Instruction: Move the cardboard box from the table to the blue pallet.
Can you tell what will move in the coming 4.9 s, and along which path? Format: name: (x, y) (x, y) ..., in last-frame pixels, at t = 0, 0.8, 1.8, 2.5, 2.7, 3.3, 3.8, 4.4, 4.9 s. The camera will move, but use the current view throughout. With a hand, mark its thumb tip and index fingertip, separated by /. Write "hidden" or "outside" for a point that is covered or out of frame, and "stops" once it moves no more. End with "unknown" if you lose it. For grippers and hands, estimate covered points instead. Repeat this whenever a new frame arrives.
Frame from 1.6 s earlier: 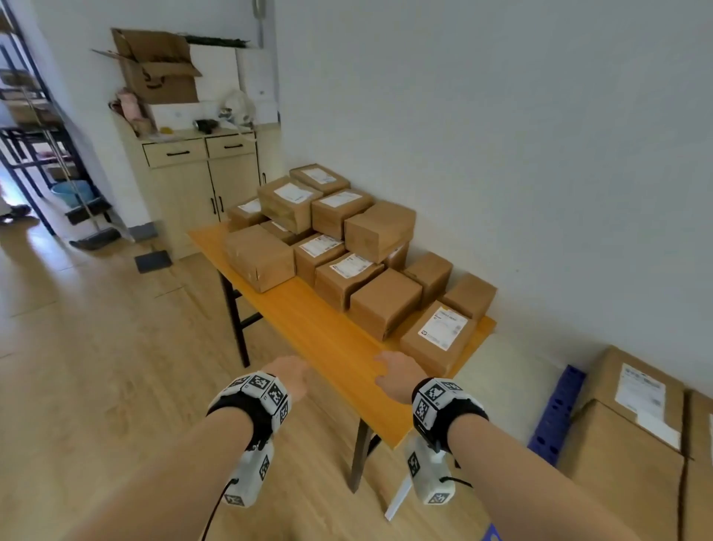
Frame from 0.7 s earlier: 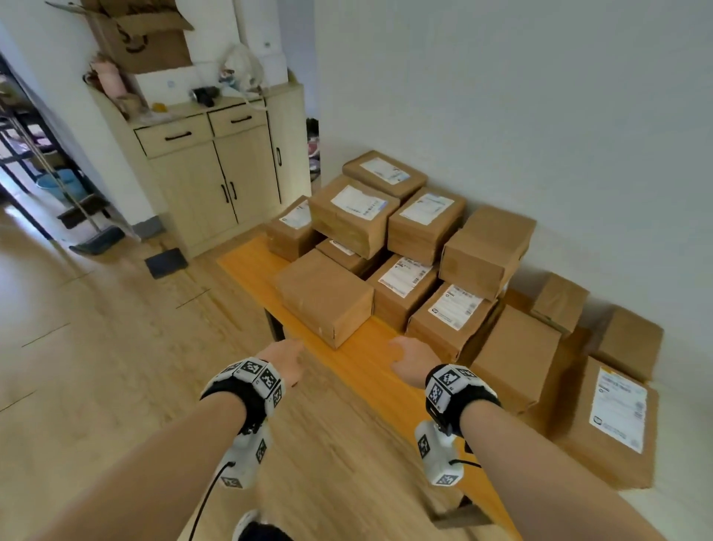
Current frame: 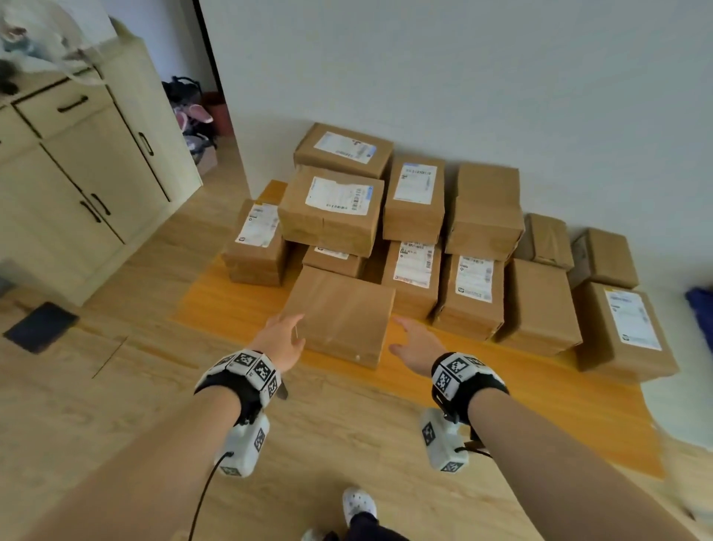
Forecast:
plain taped cardboard box: (339, 315) (336, 314) (406, 352) (649, 454) outside outside outside outside outside
left hand: (305, 336)/(303, 307) (309, 319)/(288, 292) (368, 351)/(359, 319) (621, 478)/(584, 379) (700, 492)/(653, 395) outside outside outside outside
right hand: (389, 344)/(395, 314) (358, 325)/(388, 303) (431, 377)/(480, 371) outside outside outside outside outside outside

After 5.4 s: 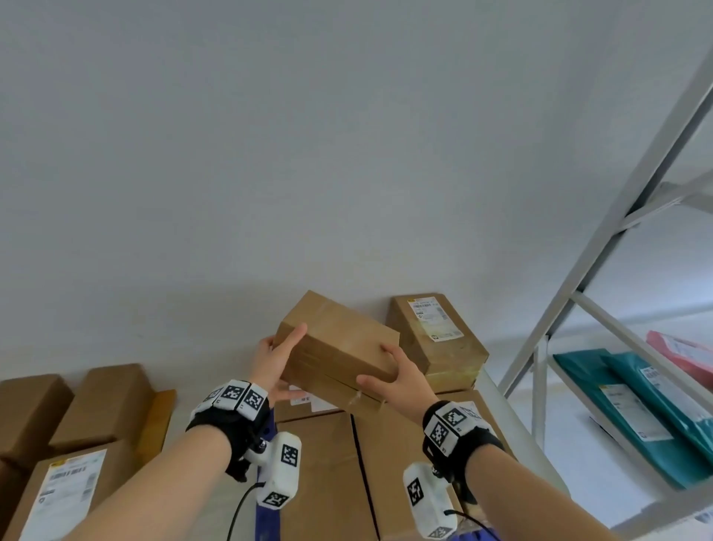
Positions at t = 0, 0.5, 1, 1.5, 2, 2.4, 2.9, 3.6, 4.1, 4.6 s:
plain taped cardboard box: (338, 351) (342, 376) (343, 377) (346, 362) (356, 367) (359, 366) (365, 355) (367, 350) (375, 335) (375, 335)
left hand: (312, 328)/(288, 336) (309, 345)/(301, 344) (318, 343)/(312, 353) (340, 369)/(318, 347) (351, 373)/(324, 342) (373, 400)/(329, 350) (377, 378)/(342, 343) (352, 350)/(325, 335) (187, 407)/(171, 391) outside
right hand: (358, 376)/(380, 343) (371, 352)/(381, 325) (371, 360)/(376, 335) (368, 359)/(382, 323) (371, 357)/(371, 332) (391, 354)/(396, 327) (398, 351)/(402, 327) (386, 338)/(387, 316) (271, 372)/(270, 348) (37, 522)/(59, 492)

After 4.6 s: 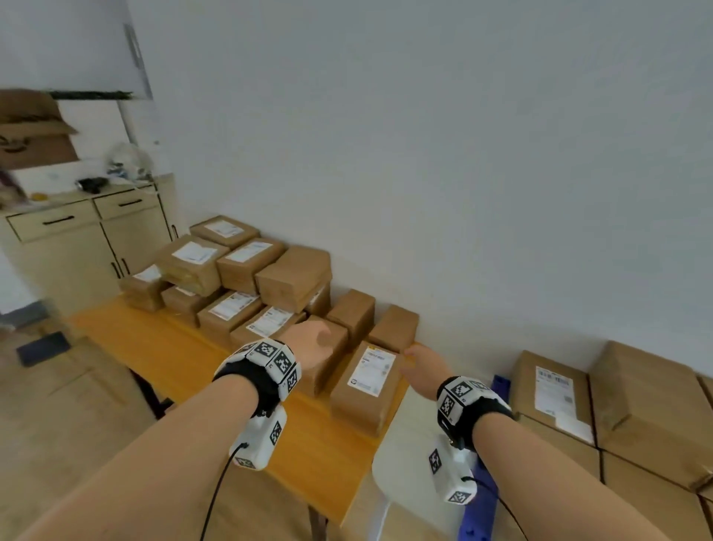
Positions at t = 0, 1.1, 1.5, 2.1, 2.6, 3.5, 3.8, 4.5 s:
plain brown cardboard box: (294, 277) (294, 277) (294, 277) (296, 276) (300, 280) (302, 277) (310, 291) (350, 368)
left hand: (329, 341)/(326, 333) (227, 287)/(231, 281) (241, 273)/(250, 264) (265, 275)/(269, 262) (274, 275)/(275, 270) (259, 273)/(272, 260) (260, 283)/(281, 269) (272, 359)/(316, 333)
right hand: (402, 362)/(406, 356) (285, 292)/(299, 289) (280, 276)/(298, 274) (285, 274)/(305, 272) (288, 274)/(308, 269) (283, 280)/(312, 273) (286, 299)/(317, 292) (310, 394)/(361, 385)

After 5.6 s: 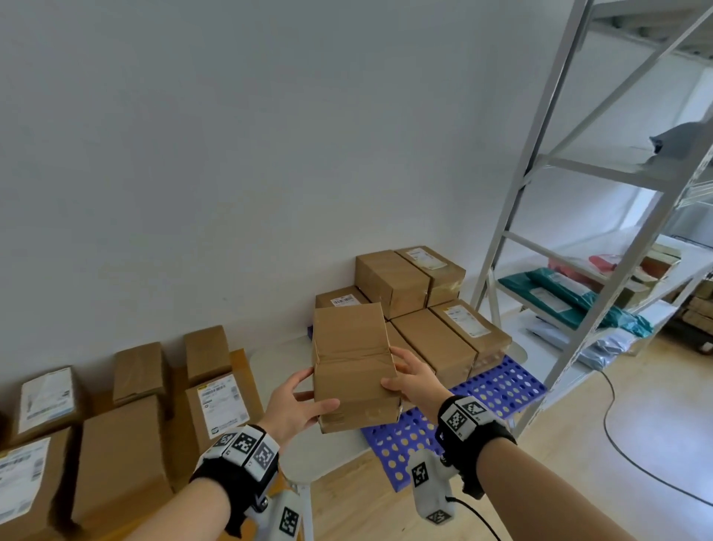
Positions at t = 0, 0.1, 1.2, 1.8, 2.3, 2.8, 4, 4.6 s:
plain brown cardboard box: (354, 365) (355, 359) (344, 330) (342, 320) (338, 317) (337, 315) (358, 291) (358, 291)
left hand: (339, 403)/(318, 366) (341, 388)/(318, 354) (356, 324)/(332, 309) (357, 307)/(333, 300) (355, 303)/(333, 297) (356, 301)/(334, 296) (75, 504)/(74, 478) outside
right hand: (381, 382)/(387, 350) (380, 368)/(384, 339) (377, 309)/(370, 289) (381, 294)/(376, 280) (384, 292)/(379, 280) (385, 291)/(379, 279) (208, 398)/(205, 380) (4, 483)/(7, 457)

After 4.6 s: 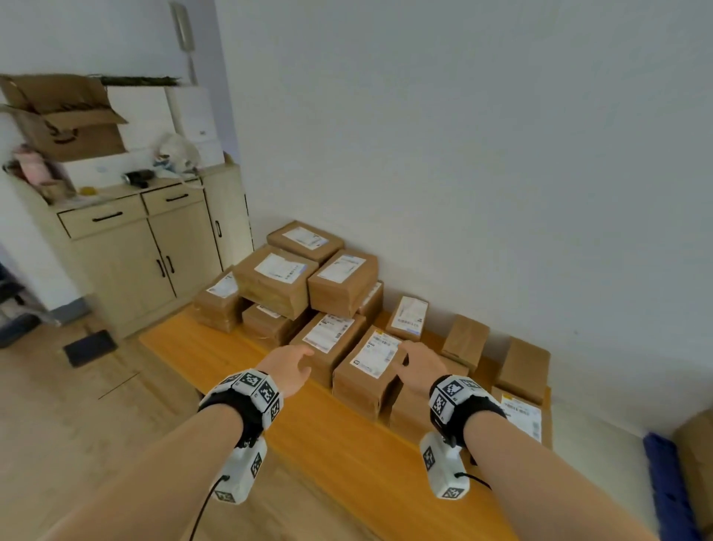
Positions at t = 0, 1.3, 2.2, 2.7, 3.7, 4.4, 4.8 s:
cardboard box with white and blue label: (343, 280) (343, 280) (348, 276) (350, 277) (360, 284) (435, 371) outside
left hand: (310, 363)/(314, 343) (303, 273)/(313, 263) (325, 278)/(331, 263) (328, 281)/(334, 268) (330, 293)/(334, 274) (382, 382)/(401, 347) outside/(564, 513)
right hand: (391, 360)/(395, 344) (329, 286)/(351, 267) (350, 288)/(375, 274) (352, 279)/(366, 265) (362, 301)/(380, 275) (423, 421)/(466, 385) outside

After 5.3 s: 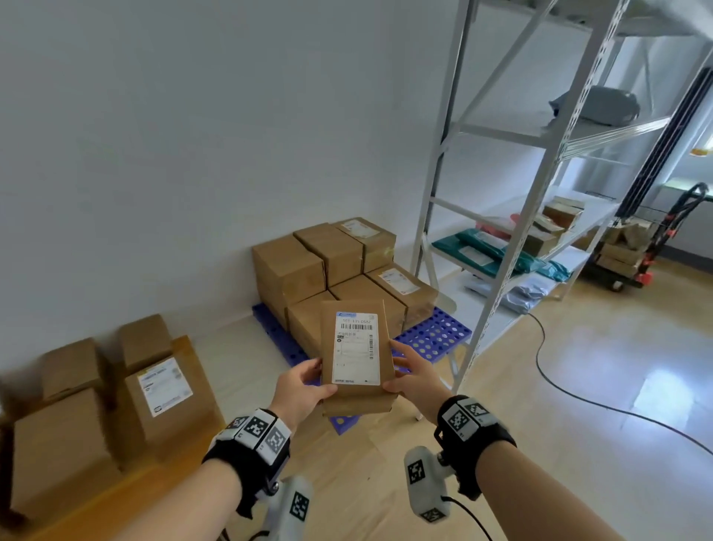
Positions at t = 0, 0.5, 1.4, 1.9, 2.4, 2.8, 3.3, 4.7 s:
cardboard box with white and blue label: (356, 356) (396, 299) (406, 266) (404, 262) (405, 262) (405, 262) (405, 262) hidden
left hand: (335, 387)/(325, 359) (383, 315)/(368, 300) (410, 275)/(388, 267) (410, 271)/(390, 263) (407, 269)/(384, 266) (386, 278)/(368, 270) (346, 358)/(326, 343) outside
right hand: (385, 386)/(387, 342) (416, 313)/(416, 287) (425, 269)/(416, 254) (425, 265)/(414, 251) (424, 259)/(414, 248) (415, 264)/(400, 254) (377, 337)/(364, 335) outside

